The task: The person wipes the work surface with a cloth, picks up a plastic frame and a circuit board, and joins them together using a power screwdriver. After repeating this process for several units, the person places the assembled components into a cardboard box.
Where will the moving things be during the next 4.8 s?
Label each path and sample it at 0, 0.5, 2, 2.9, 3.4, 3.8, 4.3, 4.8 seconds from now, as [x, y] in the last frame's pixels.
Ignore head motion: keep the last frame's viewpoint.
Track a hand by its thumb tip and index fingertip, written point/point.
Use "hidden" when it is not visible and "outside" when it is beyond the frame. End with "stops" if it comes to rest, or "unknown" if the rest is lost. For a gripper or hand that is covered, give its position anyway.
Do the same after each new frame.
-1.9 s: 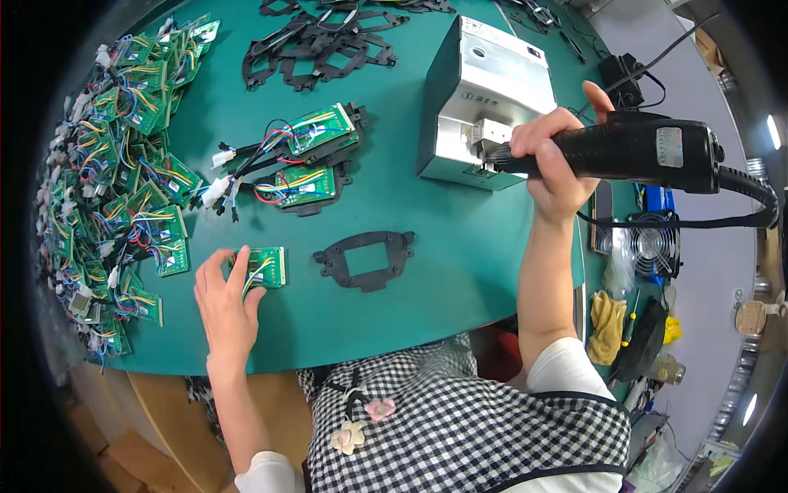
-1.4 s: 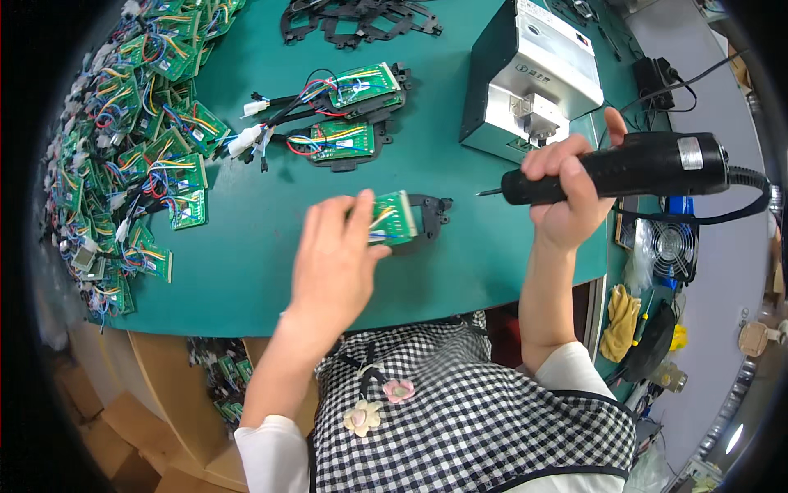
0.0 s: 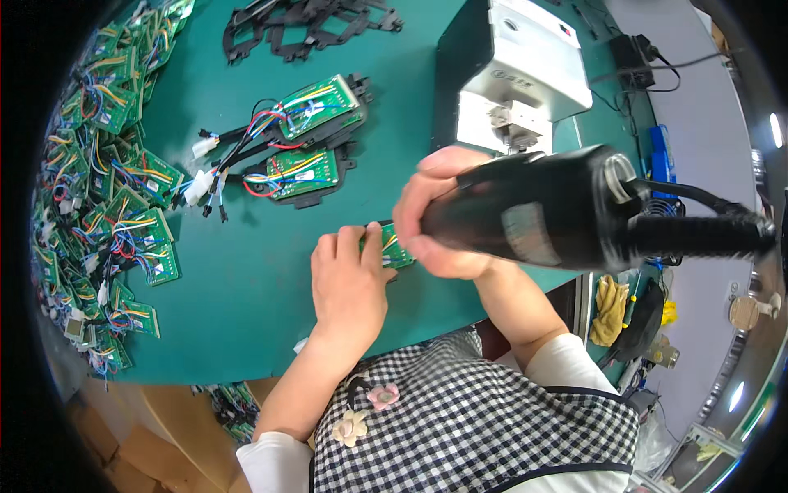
black power screwdriver: [529, 212] [647, 119] [533, 203] [623, 195] [672, 179] [632, 141] [513, 299] [510, 286]
green circuit board with wires: [388, 245] [381, 238] [385, 237] [386, 238] [378, 241] [379, 238] [385, 221] [393, 224]
black plastic frame: [390, 243] [388, 245] [379, 251] [386, 247] [384, 249] [382, 246] [386, 227] [390, 227]
left hand: [384, 272]/[373, 226] [365, 274]/[358, 230] [359, 272]/[359, 254] [359, 280]/[358, 250] [352, 284]/[347, 245] [342, 276]/[351, 245] [352, 259]/[367, 233] [358, 263]/[373, 239]
right hand: [406, 245]/[420, 140] [575, 113]/[624, 65] [428, 223]/[512, 93] [565, 187]/[614, 104] [633, 143]/[677, 111] [564, 141]/[604, 76] [407, 291]/[496, 186] [401, 284]/[498, 164]

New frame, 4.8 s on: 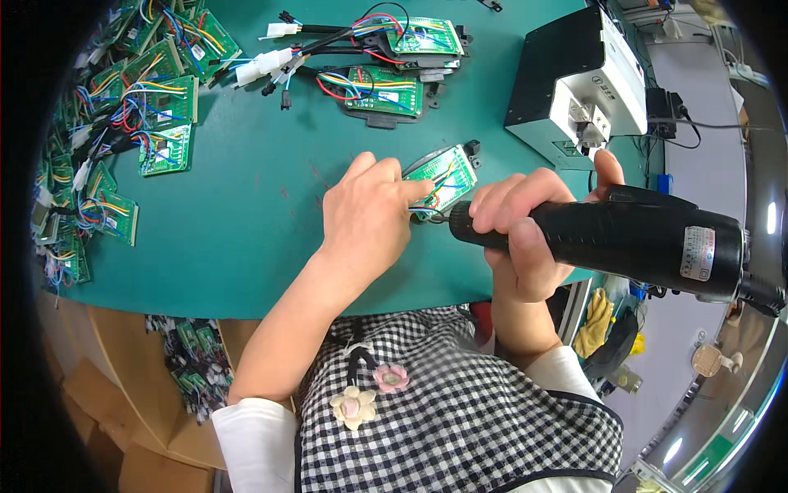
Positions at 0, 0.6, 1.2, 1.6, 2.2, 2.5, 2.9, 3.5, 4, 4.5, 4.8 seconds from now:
black power screwdriver: [603, 238] [629, 259] [627, 264] [625, 257] [622, 257] [618, 257] [602, 242] [585, 278] [564, 315] [624, 236] [611, 218]
green circuit board with wires: [441, 180] [450, 182] [441, 178] [441, 178] [441, 178] [441, 178] [440, 176] [444, 181] [441, 180] [441, 192] [419, 40]
black plastic frame: [441, 181] [450, 184] [443, 183] [443, 183] [443, 183] [443, 183] [443, 179] [445, 184] [444, 182] [446, 196] [427, 45]
left hand: [395, 210]/[422, 187] [433, 255]/[448, 220] [444, 250]/[437, 247] [451, 255]/[445, 247] [455, 259]/[446, 252] [465, 277]/[460, 227] [408, 195]/[419, 180] [414, 201]/[426, 184] [414, 202]/[426, 186] [432, 208]/[412, 161] [421, 69]/outside
right hand: [503, 218]/[602, 140] [619, 265]/[666, 181] [614, 267]/[648, 194] [621, 261]/[648, 192] [621, 260]/[643, 197] [621, 255]/[639, 200] [548, 225]/[611, 165] [472, 230]/[554, 178] [428, 283]/[475, 220] [599, 225]/[629, 182] [583, 205]/[600, 174]

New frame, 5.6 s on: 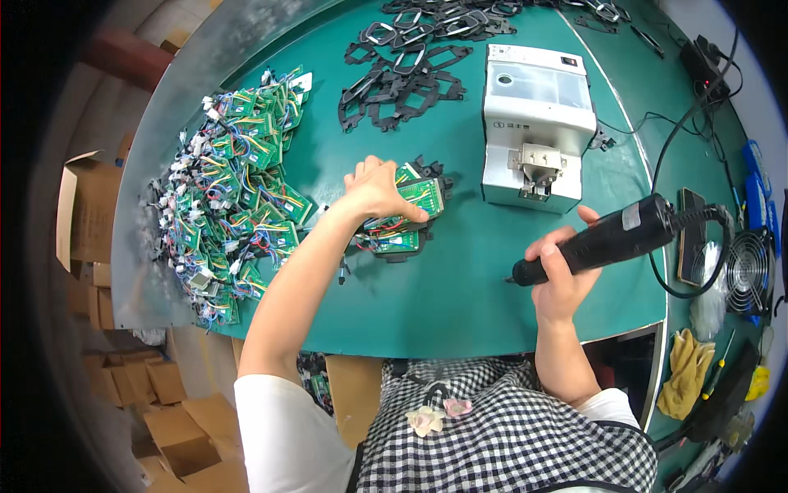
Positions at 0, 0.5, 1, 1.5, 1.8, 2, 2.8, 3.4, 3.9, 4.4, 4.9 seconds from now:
black power screwdriver: [597, 243] [594, 242] [563, 207] [481, 234] stops
green circuit board with wires: [412, 201] [393, 233] [408, 249] [398, 259] [345, 267] [398, 286] [402, 266] [433, 256] [266, 387] [387, 440] [392, 431]
black plastic frame: [417, 202] [398, 235] [410, 251] [398, 259] [346, 271] [396, 284] [399, 264] [429, 259] [266, 388] [388, 439] [394, 431]
stack of circuit boards in black frames: [409, 180] [388, 211] [398, 234] [387, 244] [353, 251] [383, 270] [395, 255] [425, 250] [253, 388] [390, 446] hidden
circuit board in black frame: [395, 240] [425, 256] [447, 268] [443, 261] [438, 252] [426, 245] [426, 244] hidden hidden hidden hidden
left hand: [416, 223]/[389, 172] [396, 251]/[385, 202] [412, 274]/[381, 228] [409, 280]/[383, 237] [361, 291]/[353, 246] [404, 306]/[364, 252] [413, 282]/[386, 231] [408, 281]/[388, 258] [282, 400]/[269, 385] [394, 452]/[384, 437] [403, 438]/[384, 436]
right hand: [547, 243]/[579, 206] [550, 240]/[575, 206] [524, 241]/[561, 186] [441, 272]/[455, 222] [439, 259]/[446, 226] [421, 245]/[415, 233] [393, 258]/[412, 212] [445, 219]/[442, 212] [358, 269]/[356, 254] [361, 293]/[369, 280] [365, 299]/[367, 289]

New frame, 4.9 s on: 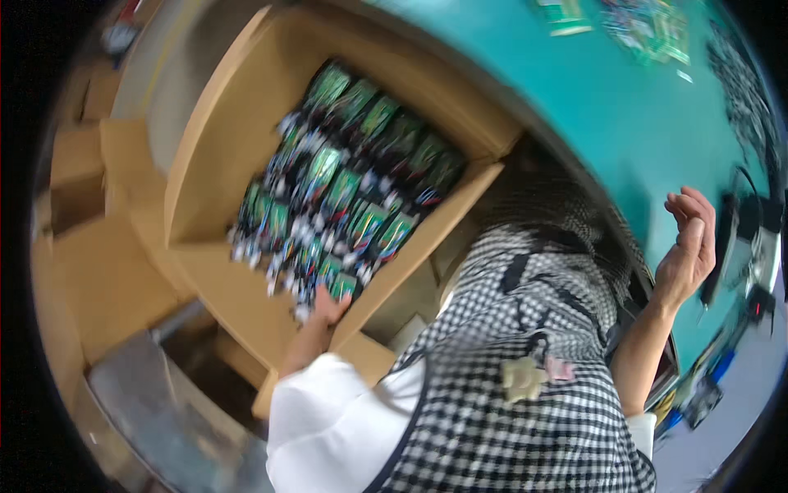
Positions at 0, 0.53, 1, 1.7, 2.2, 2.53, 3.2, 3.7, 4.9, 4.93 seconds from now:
black power screwdriver: [721, 246] [700, 222] [705, 241] [721, 342] [729, 333] [725, 338] [771, 330] [761, 331] hidden hidden
black plastic frame: hidden hidden hidden [714, 250] [692, 258] stops
green circuit board with wires: [642, 24] [642, 24] [642, 24] [642, 24] [620, 20] [654, 102] hidden [705, 264] stops
green circuit board with wires: [617, 37] [617, 37] [617, 37] [617, 37] [617, 37] [640, 109] [626, 93] stops
left hand: [348, 302]/[320, 284] outside [703, 86]/[703, 63] [706, 210]/[713, 208] [580, 20]/outside [613, 93]/[648, 67] unknown
right hand: [697, 216]/[682, 197] [693, 255]/[713, 234] [703, 274]/[716, 249] [718, 317]/[740, 319] [718, 318]/[740, 298] [719, 319]/[738, 306] [770, 292]/[783, 295] [763, 304]/[774, 306] unknown

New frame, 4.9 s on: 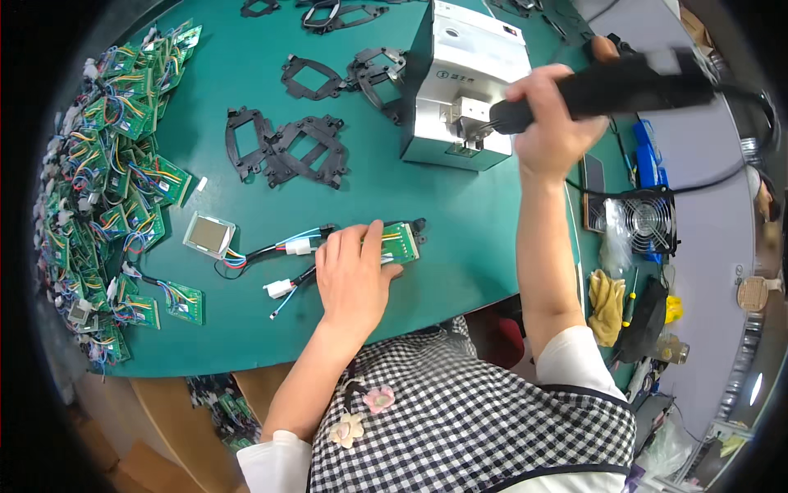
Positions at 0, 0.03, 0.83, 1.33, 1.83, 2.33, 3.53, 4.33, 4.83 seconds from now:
black power screwdriver: [603, 91] [587, 85] [510, 170] [416, 148] [573, 70] [463, 129] [510, 135] [587, 94] [476, 152]
black plastic frame: [394, 240] [395, 242] [390, 248] [387, 258] [398, 245] [399, 253] stops
left hand: [389, 270]/[377, 228] [389, 270]/[376, 226] [377, 278]/[366, 238] [377, 271]/[366, 234] [379, 270]/[359, 230] [383, 269]/[371, 253] [373, 269]/[359, 246] [380, 271]/[356, 235] [388, 278]/[369, 255]
right hand: [537, 82]/[589, 47] [518, 78]/[570, 36] [423, 222]/[456, 134] [390, 243]/[376, 171] [518, 74]/[571, 32] [373, 183]/[425, 84] [461, 169]/[481, 62] [509, 96]/[550, 45] [388, 192]/[446, 93]

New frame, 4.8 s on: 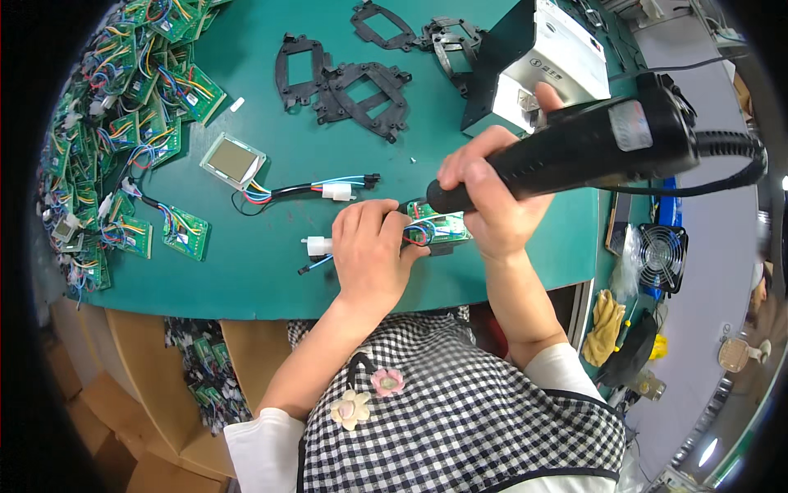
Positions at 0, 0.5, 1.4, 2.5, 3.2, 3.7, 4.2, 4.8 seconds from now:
black power screwdriver: [566, 150] [512, 130] [564, 187] [540, 190] [510, 89] [488, 220] [595, 247] [679, 188]
black plastic frame: [435, 230] [429, 240] [436, 206] hidden [360, 134] [361, 63] stops
green circuit board with wires: [437, 223] [419, 232] [438, 200] hidden [359, 131] [362, 58] stops
green circuit board with wires: [233, 160] [233, 160] [233, 160] [233, 160] [233, 160] [233, 160] [196, 228] [302, 115]
black plastic frame: [366, 99] [366, 99] [366, 99] [366, 99] [480, 122] [447, 208] [401, 188] [401, 188]
left hand: [416, 252]/[406, 224] [420, 250]/[404, 223] [414, 209]/[422, 195] [407, 211]/[415, 205] [320, 144]/[327, 121] [398, 213]/[393, 168] [211, 197]/[239, 138] [202, 129]/[176, 97]
right hand: [472, 162]/[545, 85] [419, 192]/[437, 110] [464, 191]/[526, 116] [424, 232]/[439, 140] [478, 125]/[494, 83] [454, 245]/[464, 196] [551, 237]/[601, 196] [660, 149]/[699, 148]

